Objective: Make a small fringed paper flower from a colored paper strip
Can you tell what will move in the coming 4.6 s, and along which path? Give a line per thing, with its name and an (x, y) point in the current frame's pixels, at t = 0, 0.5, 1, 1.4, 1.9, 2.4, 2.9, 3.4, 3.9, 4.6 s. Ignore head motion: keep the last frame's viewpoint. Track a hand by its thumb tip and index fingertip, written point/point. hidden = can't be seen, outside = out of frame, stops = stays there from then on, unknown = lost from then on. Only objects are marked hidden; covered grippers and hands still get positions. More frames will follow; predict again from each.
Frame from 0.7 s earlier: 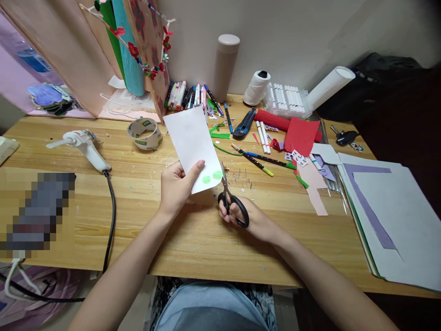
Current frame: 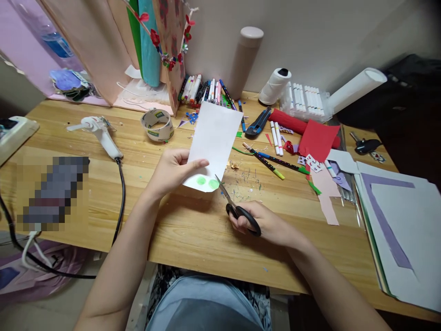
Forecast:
black-handled scissors: (232, 204) (238, 188) (234, 193) (236, 194) (235, 196) (236, 200) (238, 196) (240, 194) (243, 200) (242, 201)
white paper sheet: (214, 145) (233, 135) (235, 144) (240, 150) (249, 150) (260, 169) (255, 162) (266, 173) (246, 175) (246, 181)
light green paper circle: (214, 184) (229, 164) (225, 168) (228, 173) (223, 175) (218, 178) (223, 171) (223, 168) (222, 172) (222, 179)
green paper circle: (201, 181) (218, 157) (218, 158) (221, 162) (218, 162) (219, 164) (226, 158) (229, 157) (229, 161) (231, 171)
left hand: (209, 162)/(199, 171) (204, 146)/(216, 178) (223, 168)/(221, 179) (226, 172)/(222, 184) (223, 173)/(216, 183) (216, 171)/(206, 185) (225, 174)/(215, 186) (224, 170)/(222, 179) (222, 170)/(217, 181) (224, 179)/(216, 188)
right hand: (236, 219)/(242, 228) (243, 199)/(238, 214) (244, 204)/(229, 219) (246, 204)/(230, 219) (244, 211)/(237, 222) (244, 218)/(243, 225) (246, 211)/(243, 221) (250, 208)/(246, 220) (263, 205)/(245, 234) (255, 212)/(249, 232)

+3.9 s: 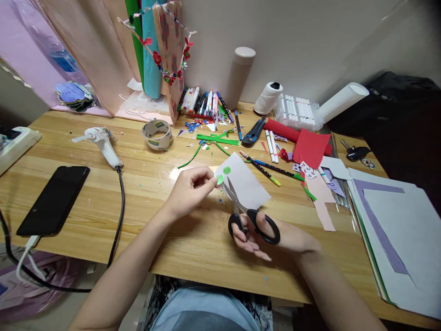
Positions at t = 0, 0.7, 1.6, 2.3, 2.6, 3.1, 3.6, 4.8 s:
black-handled scissors: (240, 208) (240, 209) (242, 211) (239, 214) (235, 214) (235, 218) (252, 204) (269, 180)
white paper sheet: (243, 183) (243, 190) (229, 202) (220, 198) (219, 202) (214, 205) (218, 207) (218, 206)
light green paper circle: (220, 180) (220, 187) (220, 181) (219, 179) (220, 185) (216, 187) (220, 198) hidden
green paper circle: (227, 170) (229, 180) (233, 183) (231, 187) (231, 192) (233, 192) (234, 192) (236, 189)
left hand: (221, 179)/(215, 189) (222, 187)/(215, 196) (220, 179)/(214, 187) (220, 181)/(215, 188) (224, 189)/(215, 194) (219, 187)/(211, 195) (221, 194)/(211, 203) (229, 203)/(221, 194)
right hand: (259, 213)/(244, 242) (252, 220)/(247, 240) (257, 225)/(252, 242) (251, 228)/(247, 244) (249, 230)/(237, 244) (242, 238)/(245, 250) (248, 220)/(247, 235) (270, 184)/(252, 201)

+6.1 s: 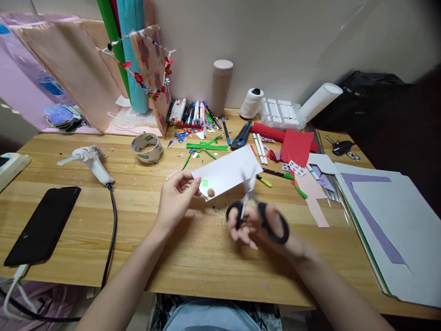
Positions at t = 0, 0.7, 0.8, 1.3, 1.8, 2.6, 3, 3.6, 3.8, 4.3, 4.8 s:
black-handled scissors: (249, 199) (225, 215) (225, 215) (226, 213) (226, 215) (222, 220) (221, 223) (224, 222) (224, 221) (226, 229) (238, 210)
white paper sheet: (227, 172) (243, 176) (242, 174) (241, 172) (246, 178) (244, 202) (235, 205) (237, 207) (237, 207) (222, 214) (227, 201)
green paper circle: (205, 183) (218, 192) (219, 192) (218, 190) (214, 191) (205, 194) (206, 196) (208, 199) (208, 199) (202, 208) (224, 180)
left hand: (204, 179)/(197, 182) (217, 188)/(207, 195) (217, 188)/(209, 195) (216, 187)/(206, 193) (213, 186)/(206, 189) (205, 183)/(205, 184) (206, 187)/(207, 188) (213, 190)/(211, 191) (212, 189)/(210, 191) (210, 197)/(209, 200) (210, 204)/(214, 202)
right hand: (271, 202)/(233, 226) (230, 219)/(215, 241) (230, 219)/(215, 240) (225, 223)/(222, 240) (223, 227)/(227, 241) (220, 237)/(229, 245) (235, 233)/(226, 255) (234, 229)/(233, 254) (229, 234)/(235, 253) (234, 245)/(244, 260) (250, 223)/(245, 241)

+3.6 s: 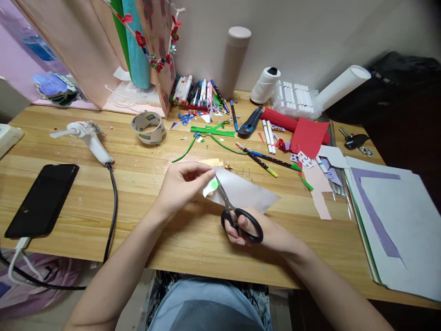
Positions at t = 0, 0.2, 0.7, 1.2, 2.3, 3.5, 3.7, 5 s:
black-handled scissors: (230, 208) (230, 207) (232, 215) (248, 196) (235, 209) (248, 211) stops
white paper sheet: (245, 193) (245, 193) (228, 200) (235, 186) (220, 202) (230, 188) (236, 185) (217, 159)
green paper circle: (214, 184) (214, 183) (207, 192) (234, 164) (223, 184) (236, 184) (237, 186) (234, 182)
left hand: (220, 175)/(217, 175) (220, 174)/(217, 175) (217, 181)/(215, 185) (217, 188)/(222, 187) (227, 187)/(219, 201) (235, 186)/(225, 196) (236, 188)/(225, 199) (238, 189)/(231, 204)
right hand: (242, 215)/(236, 239) (237, 220)/(238, 238) (242, 231)/(248, 245) (262, 210)/(251, 228) (254, 226)/(235, 241) (282, 237)/(241, 249) (275, 229)/(238, 242) (267, 237)/(252, 246)

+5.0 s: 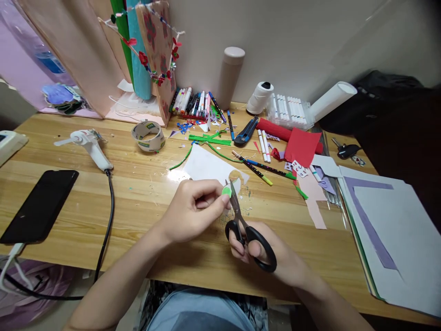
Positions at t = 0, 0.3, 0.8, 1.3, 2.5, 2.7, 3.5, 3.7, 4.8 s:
black-handled scissors: (239, 218) (239, 220) (236, 223) (240, 228) (268, 186) (269, 188) (234, 209) stops
white paper sheet: (210, 168) (216, 160) (227, 170) (210, 175) stops
green paper circle: (227, 191) (224, 190) (223, 196) (219, 196) (240, 200) (240, 197) (226, 186) (222, 190) (217, 186)
left hand: (230, 197)/(224, 212) (227, 193)/(220, 210) (221, 196)/(210, 212) (217, 192)/(202, 211) (243, 197)/(235, 200) (247, 201)/(239, 200) (233, 190)/(223, 195) (228, 193)/(218, 198) (221, 188)/(211, 194)
right hand: (254, 246)/(243, 255) (252, 250)/(245, 254) (258, 261)/(238, 264) (258, 272)/(247, 267) (242, 199)/(243, 204) (243, 199)/(244, 207) (247, 224)/(228, 239) (252, 226)/(233, 245) (246, 231)/(243, 241)

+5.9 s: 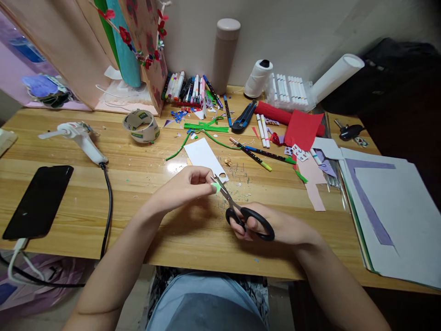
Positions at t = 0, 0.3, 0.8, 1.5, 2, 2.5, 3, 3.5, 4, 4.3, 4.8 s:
black-handled scissors: (233, 204) (234, 204) (234, 201) (234, 198) (231, 199) (229, 200) (229, 200) (230, 202) (231, 203) (232, 204) (272, 171)
green paper circle: (216, 188) (215, 185) (214, 181) (212, 174) (212, 176) (213, 181) (212, 179) (209, 178) (207, 178) (206, 179) (210, 182)
left hand: (218, 190)/(209, 193) (218, 188)/(208, 191) (216, 181)/(204, 187) (214, 180)/(207, 188) (208, 180)/(205, 186) (211, 184)/(204, 191) (208, 181)/(203, 189) (203, 178)/(199, 186) (204, 176)/(198, 182) (204, 177)/(197, 182) (205, 180)/(201, 187)
right hand: (250, 223)/(246, 234) (249, 223)/(247, 231) (245, 218)/(247, 227) (239, 214)/(245, 224) (246, 220)/(244, 231) (244, 217)/(237, 234) (240, 221)/(239, 229) (239, 222)/(243, 227) (235, 222)/(246, 230) (236, 223)/(246, 231) (264, 178)/(277, 189)

